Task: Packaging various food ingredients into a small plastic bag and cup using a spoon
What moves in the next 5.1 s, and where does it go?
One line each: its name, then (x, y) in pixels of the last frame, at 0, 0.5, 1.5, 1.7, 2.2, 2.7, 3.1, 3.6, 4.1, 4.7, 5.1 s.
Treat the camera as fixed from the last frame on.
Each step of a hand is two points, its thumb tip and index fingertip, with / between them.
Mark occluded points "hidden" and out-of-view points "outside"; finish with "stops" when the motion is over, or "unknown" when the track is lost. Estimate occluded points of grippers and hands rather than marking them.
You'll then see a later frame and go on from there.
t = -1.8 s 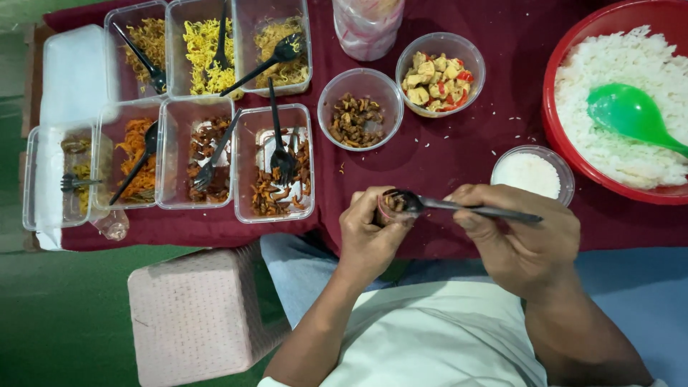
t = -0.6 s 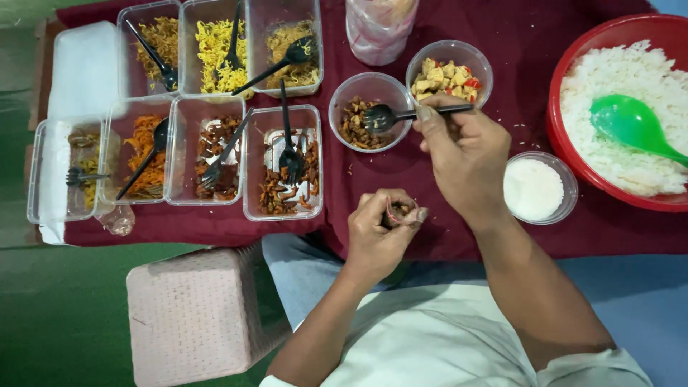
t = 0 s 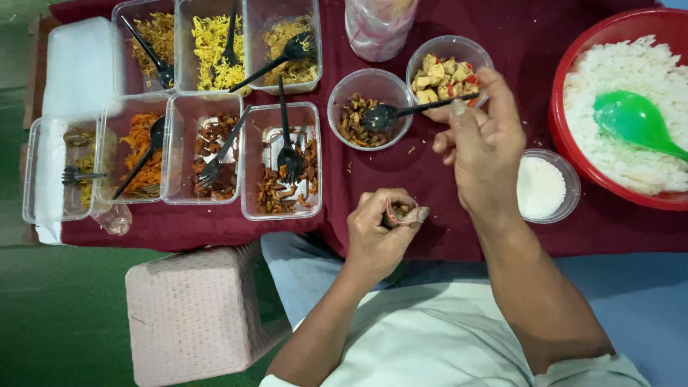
small zip bag of brown food: (402, 214) (403, 210) (407, 206) (406, 209) (410, 208) (421, 201) (417, 210) (420, 212) (421, 210) (428, 211) (426, 214)
left hand: (423, 210)/(414, 206) (420, 208)/(414, 205) (417, 203)/(412, 198) (419, 207)/(413, 202) (426, 209)/(417, 197) (435, 217)/(421, 192) (435, 222)/(421, 195) (411, 201)/(420, 196) (414, 198)/(420, 192) (423, 200)/(422, 195) (425, 201)/(425, 198)
right hand: (454, 106)/(474, 75) (423, 211)/(432, 182) (419, 212)/(424, 199) (419, 211)/(424, 200) (435, 200)/(432, 203) (457, 186)/(447, 193) (451, 191)/(443, 199) (432, 206)/(433, 196) (427, 209)/(429, 197) (440, 213)/(429, 230) (434, 209)/(421, 196)

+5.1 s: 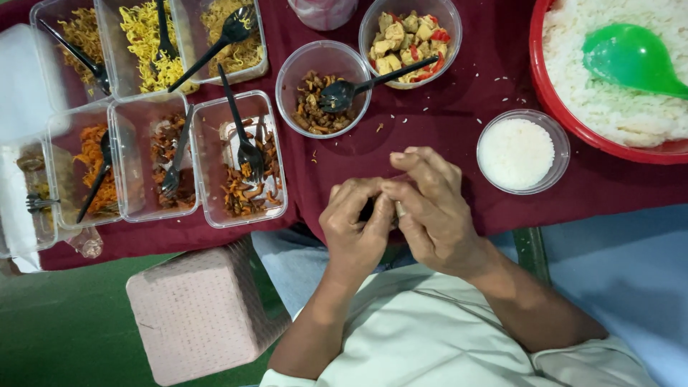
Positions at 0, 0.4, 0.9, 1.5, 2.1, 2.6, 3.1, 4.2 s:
small zip bag of brown food: (393, 204) (396, 198) (395, 197) (403, 201) (417, 182) (422, 173) (442, 170) (453, 173)
left hand: (391, 189)/(392, 186) (385, 190)/(383, 185) (388, 190)/(387, 183) (375, 189)/(366, 168) (380, 189)/(374, 173) (383, 190)/(377, 173) (384, 190)/(380, 174) (386, 196)/(384, 183)
right hand: (401, 198)/(384, 186) (416, 183)/(420, 150) (409, 188)/(409, 159) (427, 181)/(431, 157) (410, 193)/(423, 175) (400, 205)/(397, 191) (421, 199)/(416, 185) (445, 194)/(445, 187)

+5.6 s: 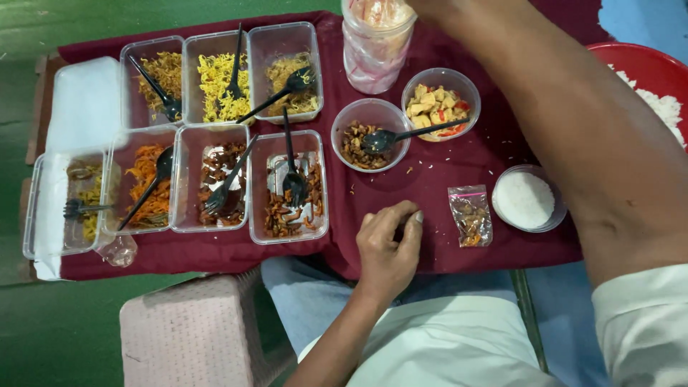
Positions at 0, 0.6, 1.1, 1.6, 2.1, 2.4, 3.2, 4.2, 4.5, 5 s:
small empty zip bag with pink seal: hidden hidden hidden (417, 263) (429, 242) (425, 239) stops
left hand: (417, 214)/(421, 210) (425, 216)/(426, 210) (419, 216)/(422, 212) (398, 217)/(410, 203) (423, 226)/(420, 210) (414, 219)/(416, 211) (408, 215)/(411, 209) (408, 217)/(415, 220) (406, 216)/(413, 218) (411, 230)/(404, 217)

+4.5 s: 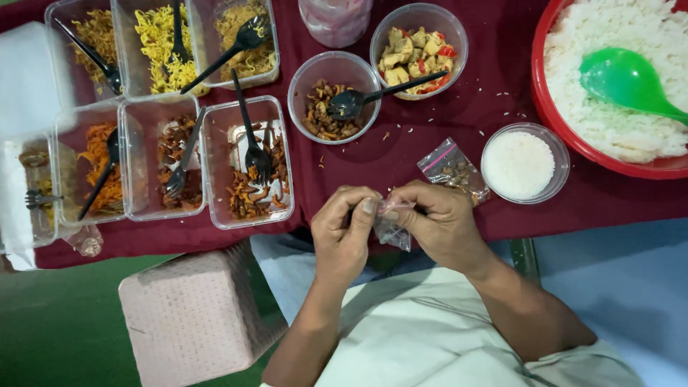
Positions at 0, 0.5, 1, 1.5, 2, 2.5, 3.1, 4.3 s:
small empty zip bag with pink seal: (391, 224) (388, 218) (389, 219) (388, 221) (341, 245) (394, 227) (382, 221) (379, 230)
left hand: (369, 195)/(378, 196) (371, 213)/(364, 198) (379, 214)/(375, 204) (380, 211)/(376, 213) (329, 213)/(334, 218) (384, 194)/(385, 197) (388, 190)/(389, 194) (387, 199)/(386, 206)
right hand: (385, 206)/(384, 204) (382, 206)/(396, 211) (385, 205)/(395, 211) (381, 209)/(389, 211) (393, 204)/(382, 193) (406, 194)/(392, 175) (398, 194)/(391, 171) (393, 208)/(394, 199)

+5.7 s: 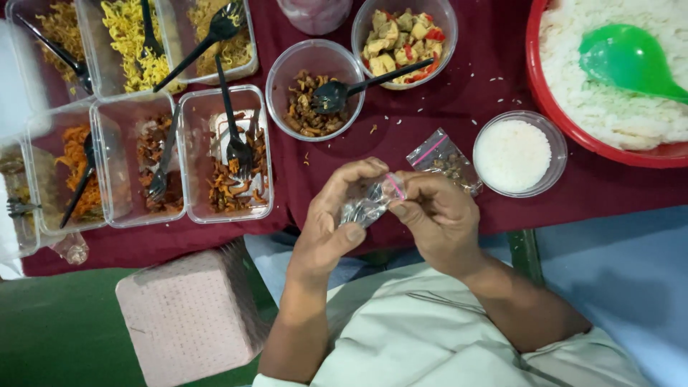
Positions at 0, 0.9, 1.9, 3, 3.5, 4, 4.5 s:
small empty zip bag with pink seal: (372, 201) (383, 190) (383, 194) (371, 206) (370, 205) (359, 212) (361, 217)
left hand: (366, 226)/(374, 168) (354, 189)/(338, 160) (387, 211)/(378, 165) (383, 200)/(370, 197) (392, 203)/(374, 189) (385, 210)/(368, 195) (387, 202)/(368, 203)
right hand: (394, 201)/(404, 200) (392, 214)/(416, 177) (379, 212)/(400, 184) (380, 232)/(392, 204) (376, 230)/(373, 202) (364, 243)/(360, 201) (365, 238)/(364, 208)

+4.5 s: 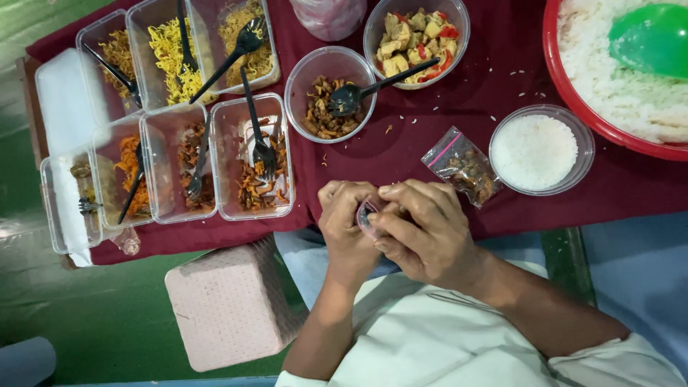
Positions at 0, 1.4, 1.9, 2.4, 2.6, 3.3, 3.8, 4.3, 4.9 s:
small empty zip bag with pink seal: (370, 218) (386, 213) (374, 215) (369, 218) (370, 219) (367, 220) (366, 218) (368, 216) (361, 221)
black plastic spork: (256, 125) (256, 125) (256, 125) (256, 125) (256, 125) (256, 125) (259, 149) (267, 150) (251, 150)
left hand: (396, 204)/(379, 205) (409, 201)/(396, 201) (403, 202)/(387, 208) (406, 207)/(378, 216) (403, 210)/(375, 216) (397, 213)/(368, 219) (395, 212)/(364, 223) (392, 212)/(374, 212) (386, 212)/(364, 224)
right hand: (372, 239)/(373, 210) (386, 223)/(381, 223) (387, 233)/(390, 221) (468, 146)/(468, 147) (432, 103)/(440, 88) (298, 116)/(295, 105) (258, 127)/(261, 130) (269, 143)/(276, 138) (269, 144)/(283, 139)

